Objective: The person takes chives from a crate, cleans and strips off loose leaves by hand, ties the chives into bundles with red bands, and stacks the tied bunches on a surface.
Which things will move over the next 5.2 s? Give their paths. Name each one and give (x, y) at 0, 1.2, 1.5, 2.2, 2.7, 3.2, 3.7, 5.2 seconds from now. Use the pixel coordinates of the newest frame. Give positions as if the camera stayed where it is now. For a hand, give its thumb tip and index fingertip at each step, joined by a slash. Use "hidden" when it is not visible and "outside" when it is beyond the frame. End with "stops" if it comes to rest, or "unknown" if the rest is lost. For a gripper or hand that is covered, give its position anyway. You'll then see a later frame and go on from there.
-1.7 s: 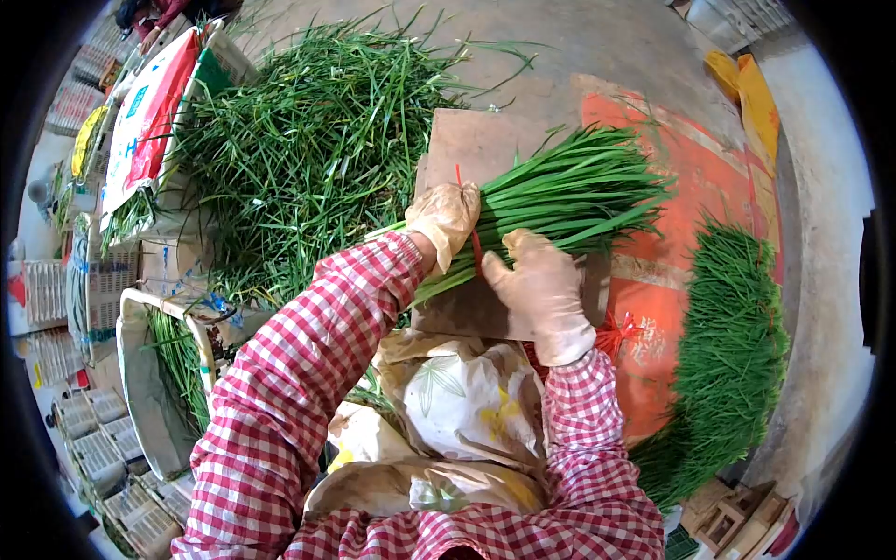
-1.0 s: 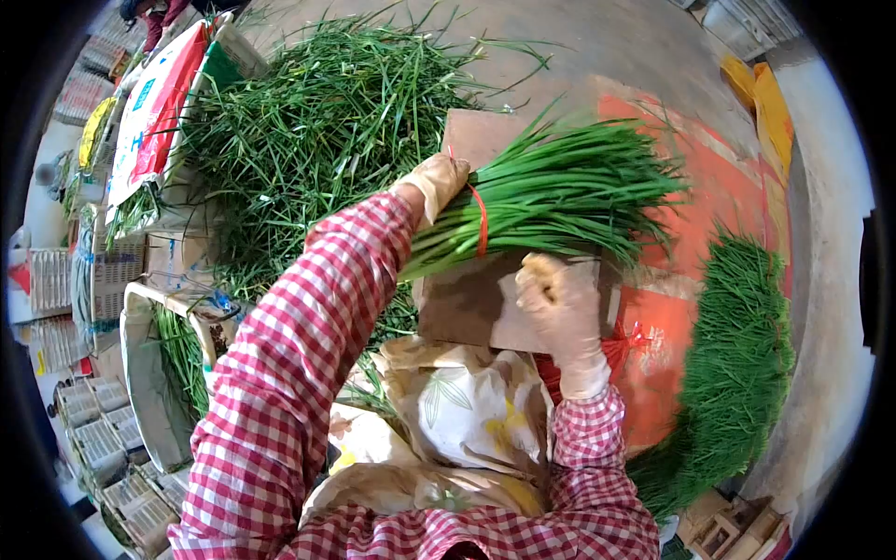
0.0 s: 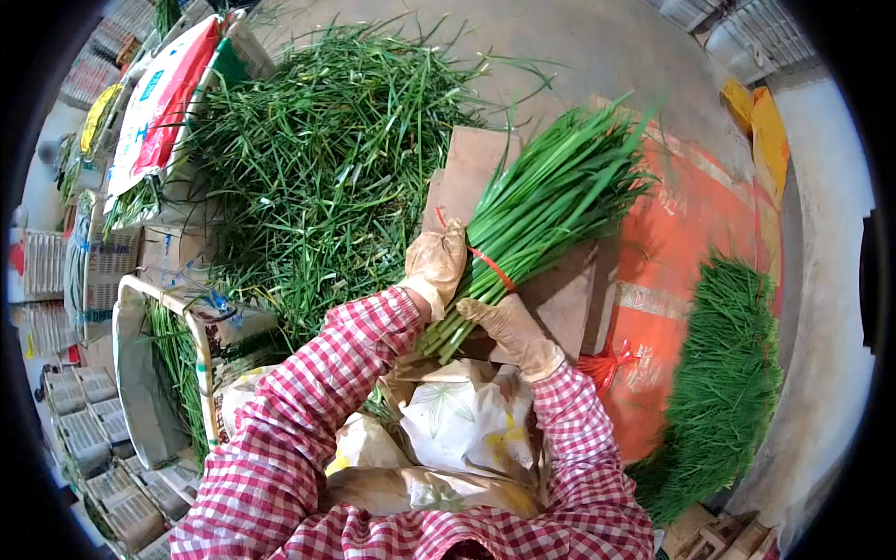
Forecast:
chive bundle tied with red band: (532, 217) (604, 180) (568, 259) (546, 261) (541, 296) (635, 316) (671, 470) outside
left hand: (456, 220)/(453, 239) (487, 211)/(499, 197) (468, 198)/(506, 194) (480, 205)/(495, 171) (474, 277)/(470, 223) (494, 295)/(491, 250) (488, 276)/(500, 213) (666, 450)/(657, 433)
right hand: (466, 307)/(459, 304) (500, 277)/(508, 258) (457, 289)/(457, 280) (469, 230)/(464, 226) (500, 256)/(487, 277) (481, 341)/(489, 332) (539, 424)/(561, 405) (653, 534)/(663, 508)

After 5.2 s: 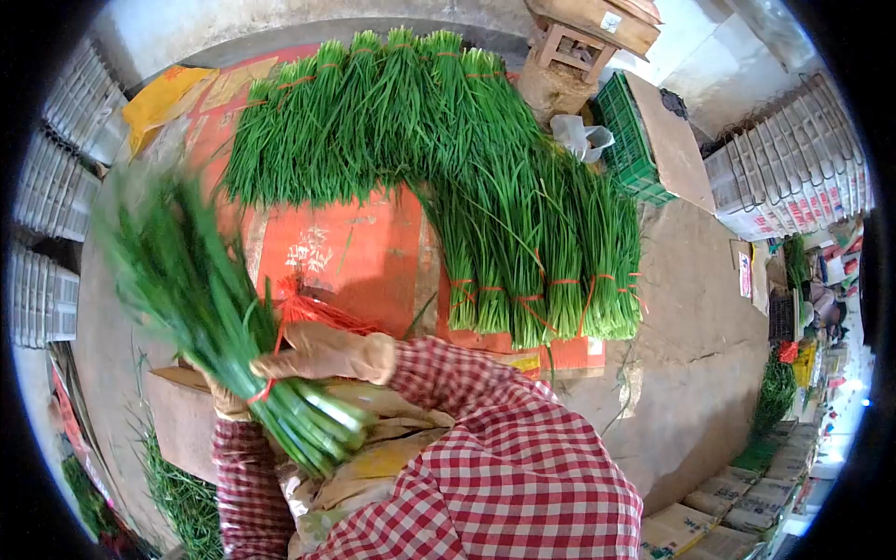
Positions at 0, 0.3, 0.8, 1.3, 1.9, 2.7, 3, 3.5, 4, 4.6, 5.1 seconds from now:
chive bundle tied with red band: (224, 329) (127, 416) (121, 464) (121, 510) (345, 169) (405, 241) (314, 261) (314, 261) (314, 261) (314, 261) hidden
bunch of red plastic ties: (319, 314) (319, 314) (319, 314) (319, 314) (319, 314) (319, 314) (309, 349) (318, 347) (311, 324) (269, 366) (269, 366)
left hand: (197, 355)/(231, 326) (192, 389)/(207, 371) (216, 455)/(219, 446) (182, 408)/(178, 394) (108, 447)/(116, 415) outside outside outside outside outside outside
right hand: (272, 340)/(261, 316) (553, 210)/(555, 206) (561, 213)/(567, 218) (195, 258)/(196, 241) (370, 147)/(353, 148) (405, 281)/(423, 256) (293, 315)/(292, 302) (299, 308)/(305, 300) (283, 265)/(288, 266) (241, 296)/(243, 297) (210, 455)/(211, 458)

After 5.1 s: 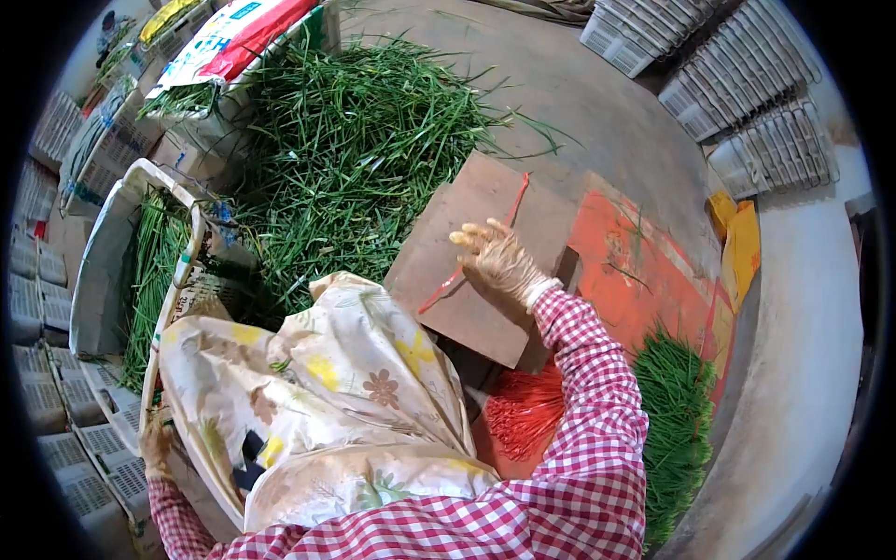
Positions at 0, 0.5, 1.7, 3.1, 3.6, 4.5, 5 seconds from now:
handful of loose chives: hidden (146, 255) (146, 255) (150, 245) (152, 242) (153, 244) (117, 285)
left hand: (162, 422)/(160, 420) (169, 450)/(175, 460) (164, 247)/(139, 221) (168, 235)/(154, 232) (151, 239)/(153, 238) (150, 244)/(152, 237) (125, 302)/(134, 284)
right hand: (470, 260)/(463, 255) (488, 256)/(492, 238) (181, 221)/(173, 209) (179, 224)/(176, 220) (178, 224)/(175, 217) (165, 195)/(169, 201) (97, 231)/(103, 248)

